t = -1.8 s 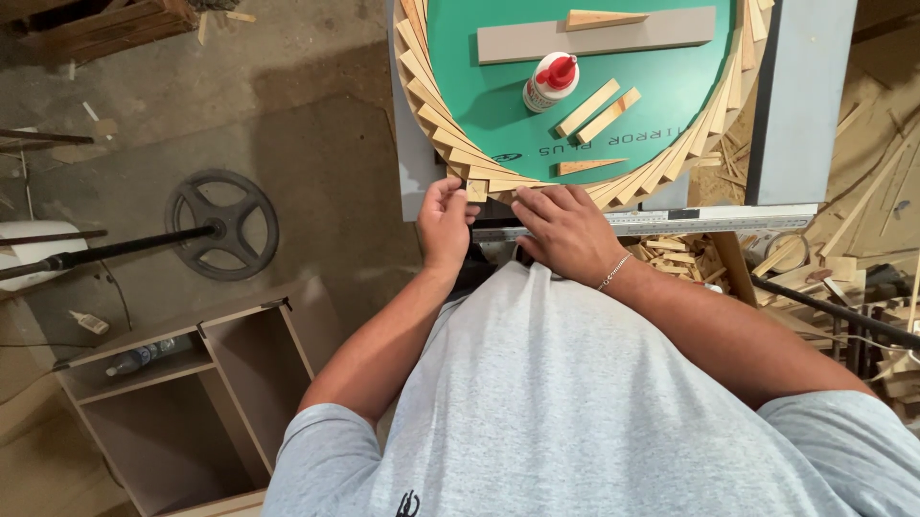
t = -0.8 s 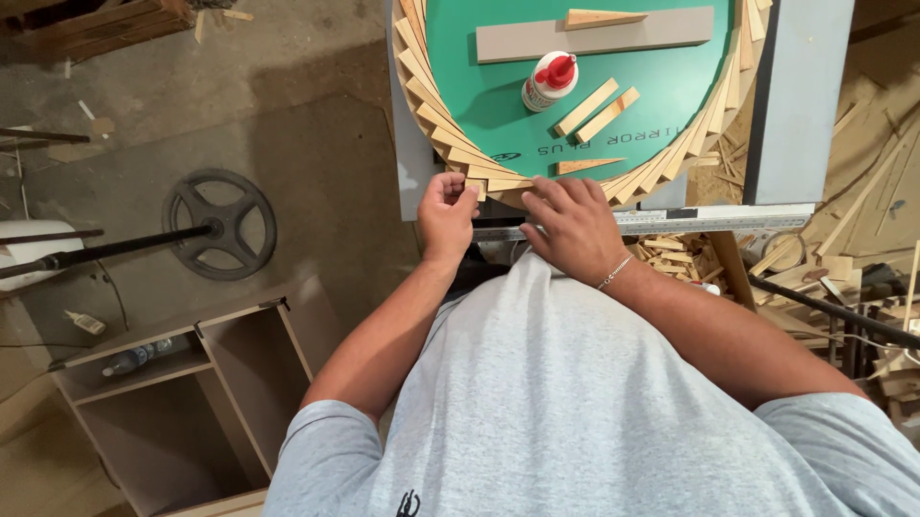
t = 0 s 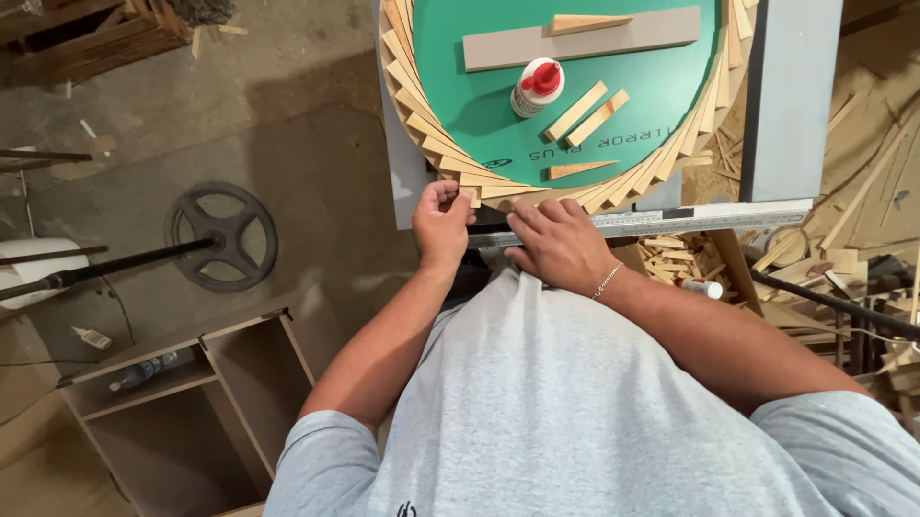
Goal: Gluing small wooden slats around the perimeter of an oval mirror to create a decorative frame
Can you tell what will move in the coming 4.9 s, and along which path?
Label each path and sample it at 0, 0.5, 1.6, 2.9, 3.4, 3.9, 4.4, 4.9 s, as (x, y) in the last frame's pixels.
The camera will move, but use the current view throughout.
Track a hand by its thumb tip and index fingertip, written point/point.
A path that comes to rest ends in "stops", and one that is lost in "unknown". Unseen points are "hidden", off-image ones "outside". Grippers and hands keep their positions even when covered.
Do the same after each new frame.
small square wooden spacer block: (469, 197) (470, 195) (471, 195) (505, 249) (533, 253) (457, 164) stops
left hand: (466, 193)/(458, 187) (465, 192)/(457, 186) (466, 190)/(459, 187) (502, 253)/(495, 240) (523, 246)/(517, 234) (444, 168)/(437, 162) (442, 166)/(438, 163) (434, 166)/(431, 167)
right hand: (505, 248)/(508, 216) (502, 244)/(509, 209) (500, 226)/(503, 205) (504, 249)/(506, 244) (532, 243)/(550, 248) (623, 149)/(643, 170) (603, 165)/(611, 153) (579, 122)/(584, 102)

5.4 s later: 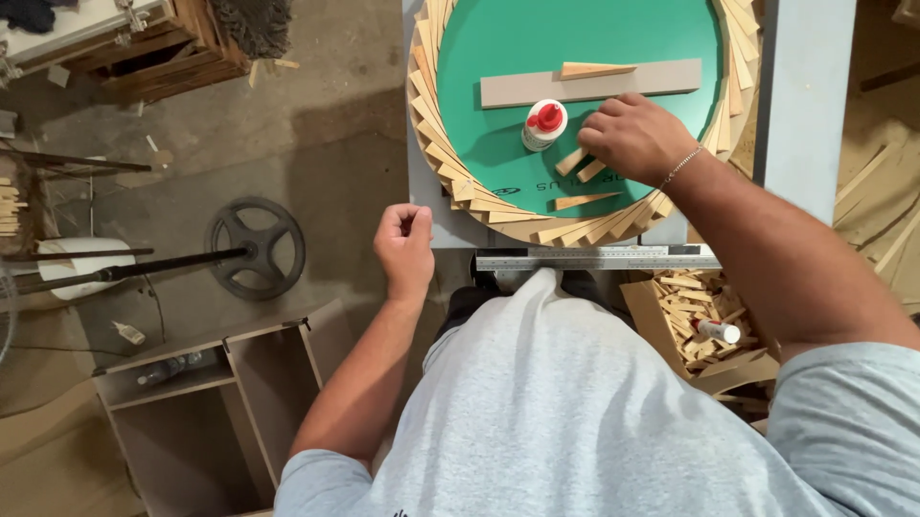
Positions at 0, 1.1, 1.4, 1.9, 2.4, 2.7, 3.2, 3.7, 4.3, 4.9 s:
tapered wooden slat: (581, 154) (518, 237) (524, 244) (529, 238) (522, 240) (510, 233) (473, 229) (479, 208) (517, 220) (517, 222)
white glue bottle with red cap: (543, 125) (543, 125) (543, 125) (543, 125) (543, 125) (543, 125) (569, 118) (607, 215) (578, 267) (566, 280)
left hand: (423, 211)/(423, 220) (498, 250)/(492, 228) (492, 240)/(495, 246) (496, 241)/(500, 240) (504, 253)/(499, 228) (491, 252)/(489, 236) (463, 251)/(462, 241) (461, 235)/(472, 224) (486, 244)/(500, 233) (487, 247)/(500, 236)
right hand: (587, 152)/(589, 143) (536, 236)/(548, 232) (538, 257)/(536, 245) (553, 237)/(550, 231) (543, 239)/(544, 235) (556, 179)/(572, 146) (528, 145)/(553, 114) (628, 255)/(650, 182) (538, 302)/(579, 236) (526, 306)/(559, 247)

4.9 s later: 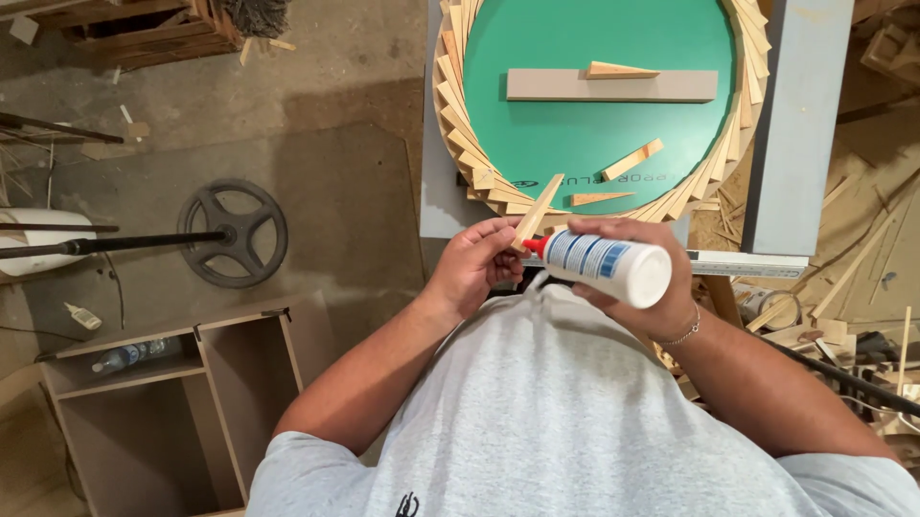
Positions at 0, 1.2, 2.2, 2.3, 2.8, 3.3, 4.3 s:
small square wooden spacer block: (483, 178) (483, 178) (483, 178) (483, 178) (483, 178) (483, 177) (496, 227)
tapered wooden slat: (539, 210) (537, 230) (553, 217) stops
white glue bottle with red cap: (601, 263) (604, 118) stops
left hand: (512, 231)/(524, 222) (502, 243)/(508, 229) (523, 235)/(523, 227) (521, 235)/(521, 231) (514, 232)/(515, 226) (484, 186)/(469, 161) (492, 240)/(495, 214)
right hand: (567, 284)/(608, 224) (561, 158)/(574, 132) (588, 215)/(596, 218) (590, 216)/(598, 221) (590, 212)/(600, 217) (551, 240)/(552, 234) (548, 244)/(549, 234)

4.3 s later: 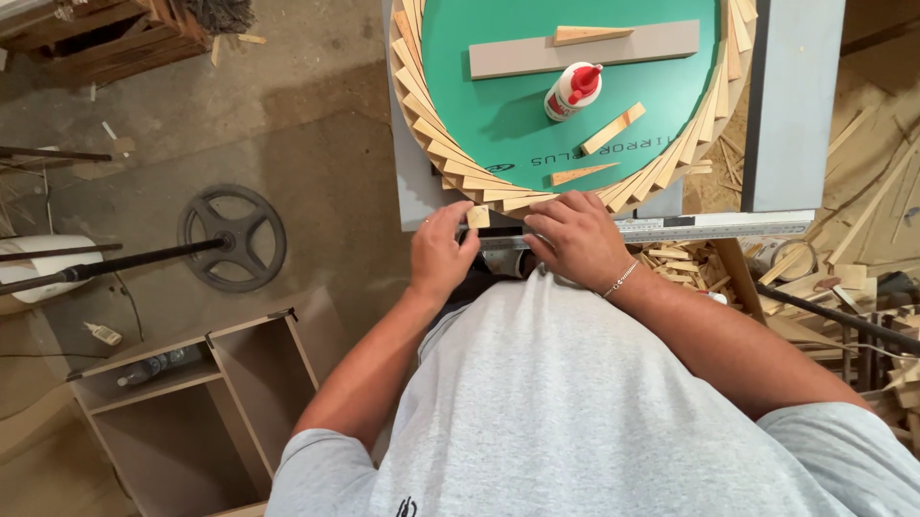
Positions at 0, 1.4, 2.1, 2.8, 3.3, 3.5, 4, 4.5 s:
small square wooden spacer block: (477, 217) (495, 211) (495, 211) (495, 209) (494, 208) (492, 210) (488, 211) (464, 175)
left hand: (473, 233)/(472, 205) (496, 225)/(480, 203) (498, 226)/(481, 205) (500, 224)/(484, 203) (500, 224)/(484, 203) (500, 225)/(484, 204) (486, 218)/(477, 207) (461, 180)/(451, 181)

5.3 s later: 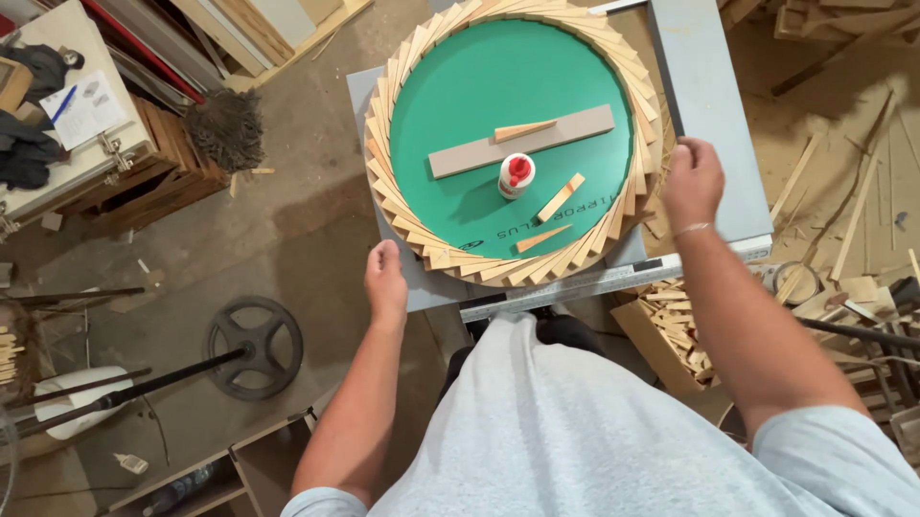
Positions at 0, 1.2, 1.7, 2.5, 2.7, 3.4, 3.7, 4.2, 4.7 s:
left hand: (392, 243)/(391, 243) (370, 221)/(372, 225) (477, 308)/(473, 278) (477, 315)/(473, 277) (476, 317)/(470, 279) (486, 319)/(473, 280) (488, 303)/(471, 276) (483, 282)/(477, 278) (476, 279)/(473, 277)
right hand: (667, 156)/(664, 153) (660, 213)/(660, 205) (526, 326)/(524, 280) (528, 328)/(531, 280) (533, 327)/(538, 279) (548, 261)/(536, 229) (547, 280)/(538, 266) (545, 274)/(539, 256) (540, 272)/(537, 261)

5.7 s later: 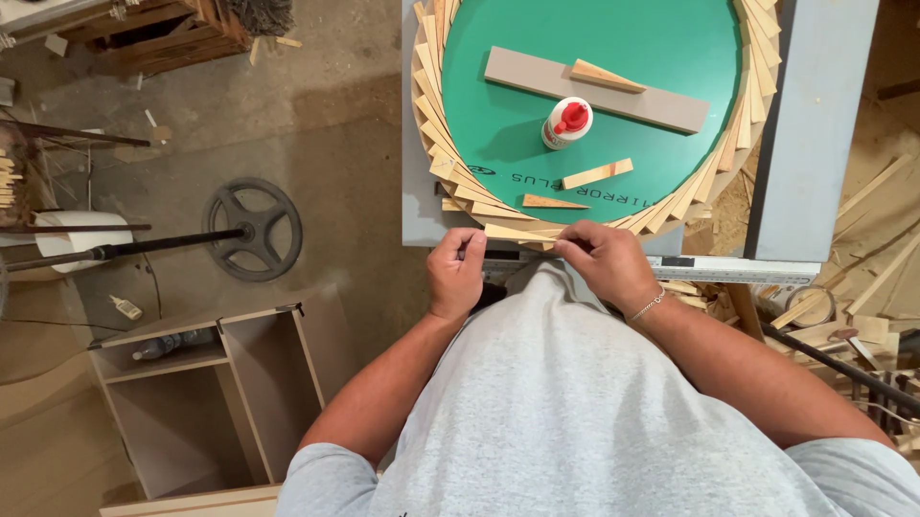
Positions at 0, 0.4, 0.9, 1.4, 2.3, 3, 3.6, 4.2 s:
right hand: (559, 245)/(558, 238) (560, 243)/(559, 237) (565, 241)/(561, 226) (561, 241)/(562, 226) (561, 244)/(561, 224) (560, 247)/(560, 225) (562, 248)/(565, 223) (578, 224)/(585, 210)

